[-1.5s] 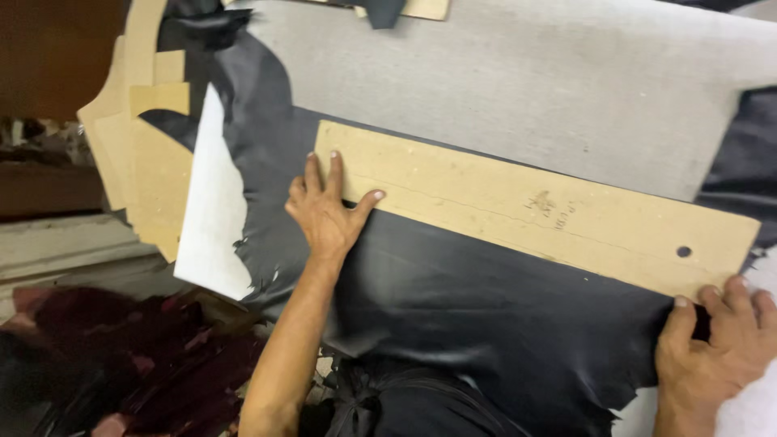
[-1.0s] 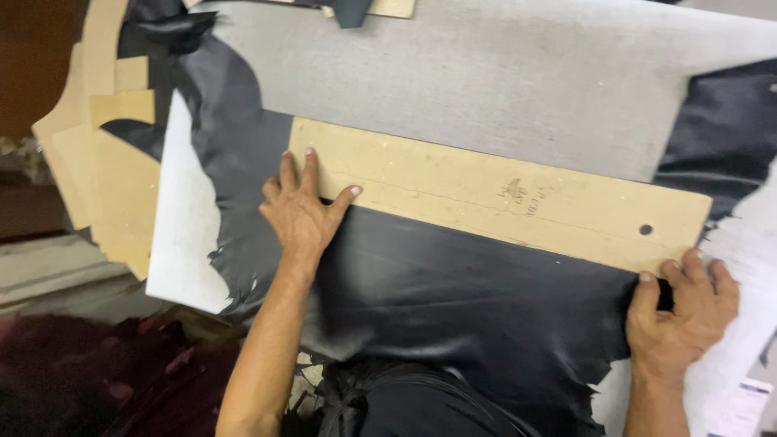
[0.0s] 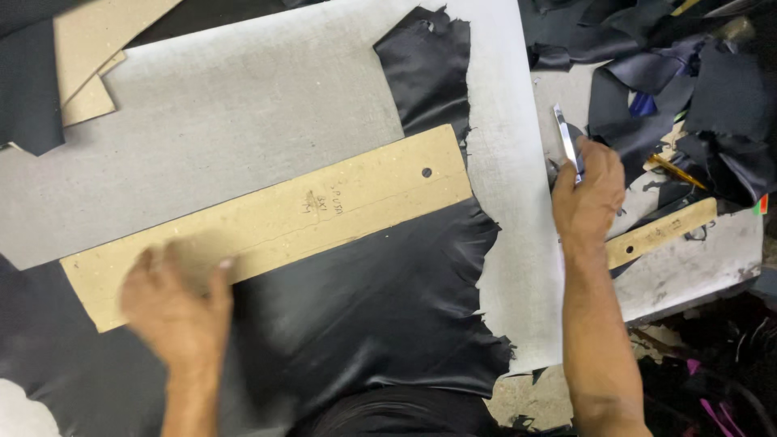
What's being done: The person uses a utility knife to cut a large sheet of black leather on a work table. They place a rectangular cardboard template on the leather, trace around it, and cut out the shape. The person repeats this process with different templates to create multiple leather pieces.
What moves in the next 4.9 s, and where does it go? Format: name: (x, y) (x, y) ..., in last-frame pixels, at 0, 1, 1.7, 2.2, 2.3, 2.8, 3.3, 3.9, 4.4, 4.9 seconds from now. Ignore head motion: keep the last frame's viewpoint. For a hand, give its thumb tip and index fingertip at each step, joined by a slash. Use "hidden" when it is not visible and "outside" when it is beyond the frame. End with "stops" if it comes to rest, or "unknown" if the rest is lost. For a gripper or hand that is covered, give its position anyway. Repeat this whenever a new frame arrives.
metal utility knife: (567, 142) (400, 137) (460, 134) (499, 232) (478, 251) (114, 277) (144, 271) (160, 339) (247, 295) (337, 250)
left hand: (229, 266)/(167, 248) (444, 204)/(428, 158) (448, 201)/(440, 151) (452, 198)/(444, 153) (411, 212)/(420, 184) (191, 223)/(197, 214) (225, 220)/(230, 215) (225, 219)/(233, 218) (184, 242)/(239, 205) (137, 259)/(198, 220)
right hand: (571, 161)/(581, 141) (428, 147)/(411, 130) (467, 150)/(467, 134) (504, 246)/(508, 231) (483, 264)/(491, 256) (129, 275)/(134, 262) (151, 265)/(157, 268) (178, 347)/(186, 340) (186, 312)/(174, 309) (295, 275)/(286, 269)

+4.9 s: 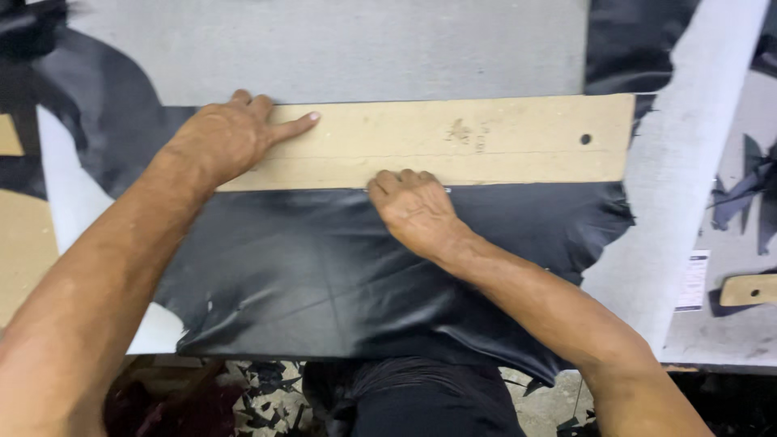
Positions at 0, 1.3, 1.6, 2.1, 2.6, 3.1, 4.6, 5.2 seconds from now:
long narrow cardboard template: (419, 143) (442, 147) (630, 211) (653, 210) (679, 209) (708, 209) stops
metal utility knife: (446, 191) (642, 172) hidden hidden hidden (543, 241) (566, 146) (621, 159)
rectangular black leather strip: hidden hidden (419, 125) (420, 154) (365, 192) (363, 184) (368, 189) (380, 198)
left hand: (252, 133)/(316, 116) (247, 145)/(234, 91) (242, 116)/(222, 88) (207, 139)/(205, 137) (194, 238)/(167, 213) (187, 229)/(175, 216) (194, 279)/(187, 254) (178, 267)/(169, 249)
right hand: (390, 203)/(383, 194) (615, 178)/(621, 178) (643, 264)/(643, 264) (592, 246)/(598, 240) unknown

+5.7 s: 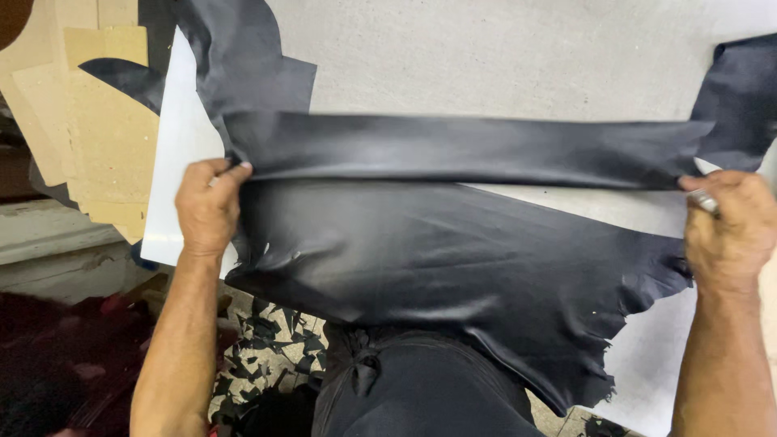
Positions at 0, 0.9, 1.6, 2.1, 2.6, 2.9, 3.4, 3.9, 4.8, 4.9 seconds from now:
long narrow cardboard template: outside outside outside outside outside outside outside (720, 287) (312, 305) (261, 364)
metal utility knife: (704, 200) hidden (671, 223) (653, 221) (639, 221) (626, 222) (636, 241) (735, 348) (421, 246) (357, 272)
rectangular black leather strip: (467, 151) (469, 191) (450, 201) (478, 213) (495, 206) (498, 215) (708, 93) outside hidden hidden
left hand: (239, 176)/(245, 167) (269, 199)/(256, 178) (272, 183)/(248, 181) (374, 202)/(364, 197) (553, 289)/(566, 237) (434, 204)/(407, 195) outside outside (306, 357)/(301, 332) (253, 416)/(248, 395)
right hand: (698, 204)/(684, 196) (637, 215)/(637, 215) (644, 224)/(653, 212) (625, 222)/(631, 215) (616, 222)/(617, 220) (610, 218)/(612, 212) (622, 238)/(624, 230) (711, 344)/(761, 344) (414, 270)/(410, 255) (361, 292)/(354, 279)

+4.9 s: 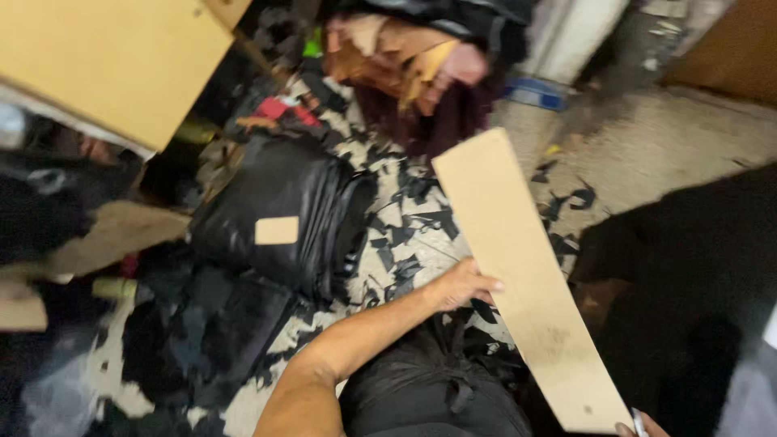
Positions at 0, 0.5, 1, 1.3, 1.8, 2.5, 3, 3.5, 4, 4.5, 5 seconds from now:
long narrow cardboard template: (528, 285) (267, 191) (328, 151) hidden hidden hidden hidden hidden hidden hidden hidden
metal utility knife: (639, 422) (525, 331) (532, 422) outside outside outside outside outside outside stops
left hand: (500, 288)/(509, 275) (275, 211)/(273, 206) (446, 305)/(445, 304) (496, 283)/(494, 270) outside outside outside outside outside outside outside
right hand: (605, 415)/(615, 406) (541, 351)/(544, 337) (512, 435)/(522, 430) outside outside outside outside unknown

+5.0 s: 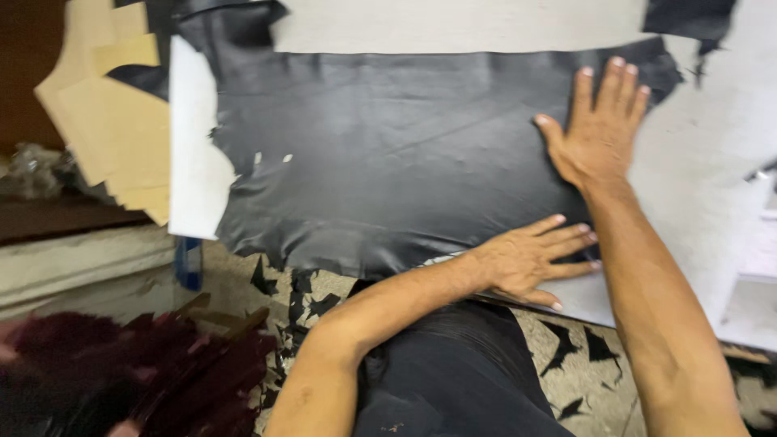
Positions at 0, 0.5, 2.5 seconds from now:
left hand: (558, 309)/(594, 264) (317, 166)/(289, 124) outside
right hand: (538, 117)/(589, 68) (555, 108)/(611, 58) (382, 212)/(405, 174)

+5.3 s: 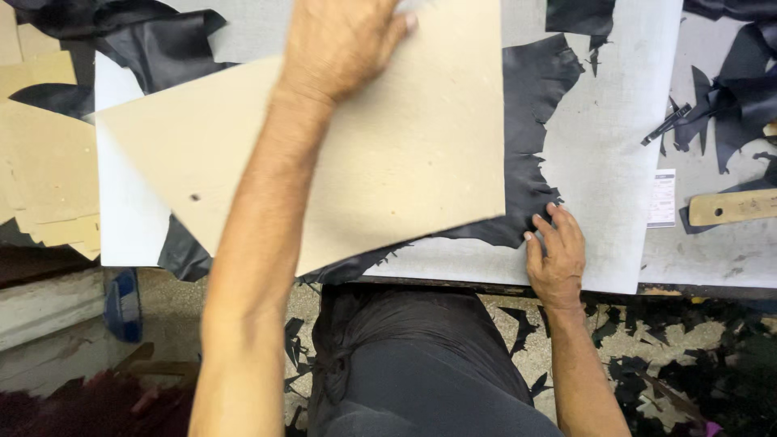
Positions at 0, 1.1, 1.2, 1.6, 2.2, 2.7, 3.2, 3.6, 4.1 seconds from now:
large black leather sheet: (522, 158) (522, 158) (522, 158) (522, 158) (522, 158) (205, 200) (203, 181) (219, 167) (219, 167)
right hand: (530, 236)/(537, 219) (514, 217)/(525, 190) (513, 224)/(524, 200) (446, 246)/(442, 235) (447, 256)/(443, 245) (534, 232)/(540, 216) (537, 209)/(551, 211) (539, 206)/(558, 197) (537, 175)/(544, 177)

